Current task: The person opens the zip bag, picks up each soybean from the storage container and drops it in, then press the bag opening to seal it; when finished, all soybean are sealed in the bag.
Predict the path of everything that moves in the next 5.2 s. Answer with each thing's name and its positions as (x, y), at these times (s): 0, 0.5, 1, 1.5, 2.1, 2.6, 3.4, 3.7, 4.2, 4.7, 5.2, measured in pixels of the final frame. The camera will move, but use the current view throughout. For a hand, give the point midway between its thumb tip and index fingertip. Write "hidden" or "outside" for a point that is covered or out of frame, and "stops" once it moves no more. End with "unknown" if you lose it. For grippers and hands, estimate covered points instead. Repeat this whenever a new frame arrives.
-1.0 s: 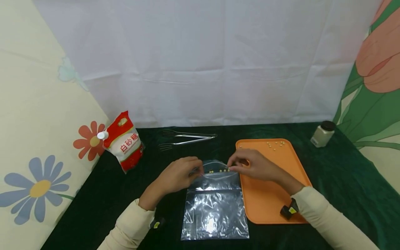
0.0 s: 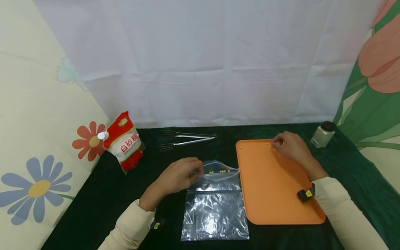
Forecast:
small yellow soybean: (274, 149) (274, 149) (272, 147) (255, 146) (238, 156) (229, 167) (227, 171) stops
right hand: (257, 144) (260, 149) (257, 146) (242, 145) (226, 155) (218, 165) (228, 152) (243, 140) (256, 143) (256, 146) (257, 147)

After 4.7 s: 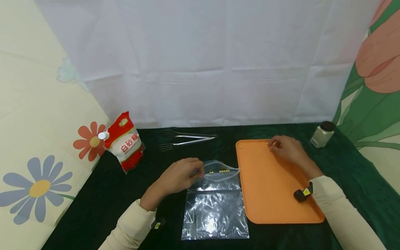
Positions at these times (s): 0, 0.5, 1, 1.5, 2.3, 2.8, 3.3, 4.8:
small yellow soybean: (270, 147) (271, 147) (271, 147) (270, 146) (245, 150) (233, 160) (229, 166) (223, 170)
right hand: (255, 146) (256, 147) (257, 147) (256, 146) (232, 150) (220, 160) (216, 166) (263, 141)

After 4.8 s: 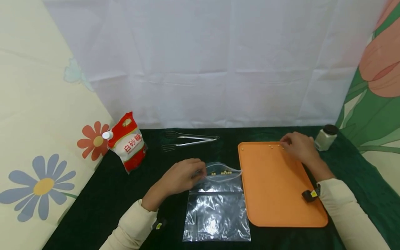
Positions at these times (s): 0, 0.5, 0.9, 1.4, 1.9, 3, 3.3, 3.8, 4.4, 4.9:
small yellow soybean: (283, 148) (283, 148) (283, 148) (284, 148) (276, 147) (237, 160) (231, 168) (229, 172) stops
right hand: (265, 143) (268, 147) (269, 148) (269, 147) (262, 146) (224, 160) (219, 168) (217, 171) (218, 170) (238, 148)

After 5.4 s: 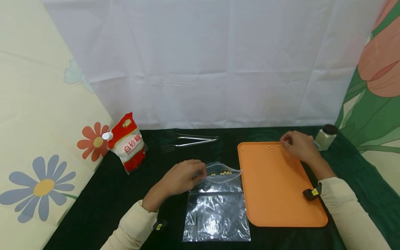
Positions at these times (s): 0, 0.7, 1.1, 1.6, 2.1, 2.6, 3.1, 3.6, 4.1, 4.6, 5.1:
small yellow soybean: hidden (285, 146) (285, 146) (285, 145) (269, 140) (248, 148) (235, 162) (232, 166) (230, 170) hidden hidden
right hand: (266, 142) (270, 145) (271, 146) (271, 145) (255, 140) (235, 148) (222, 161) (219, 165) (218, 168) (218, 167) (250, 140)

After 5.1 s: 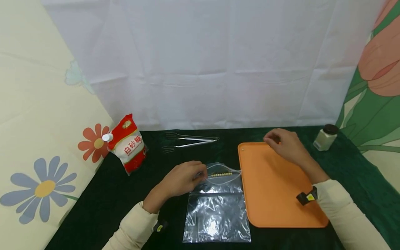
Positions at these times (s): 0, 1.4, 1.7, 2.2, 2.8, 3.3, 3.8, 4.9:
small yellow soybean: (272, 148) (272, 148) (272, 148) (273, 149) (276, 151) (278, 153) (279, 153) (262, 150)
right hand: (250, 140) (260, 148) (257, 148) (259, 149) (262, 153) (264, 156) (265, 156) (248, 151)

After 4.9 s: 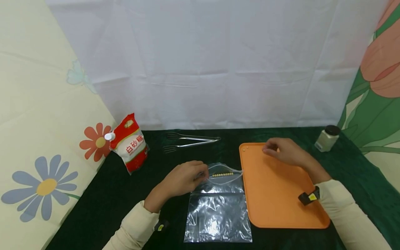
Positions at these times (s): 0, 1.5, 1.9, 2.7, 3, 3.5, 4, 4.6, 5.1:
small yellow soybean: (264, 150) (238, 170) (237, 171) (233, 174) stops
right hand: (249, 151) (225, 169) (224, 170) (231, 158) (249, 145) (260, 148) (264, 147) (267, 149) (269, 149)

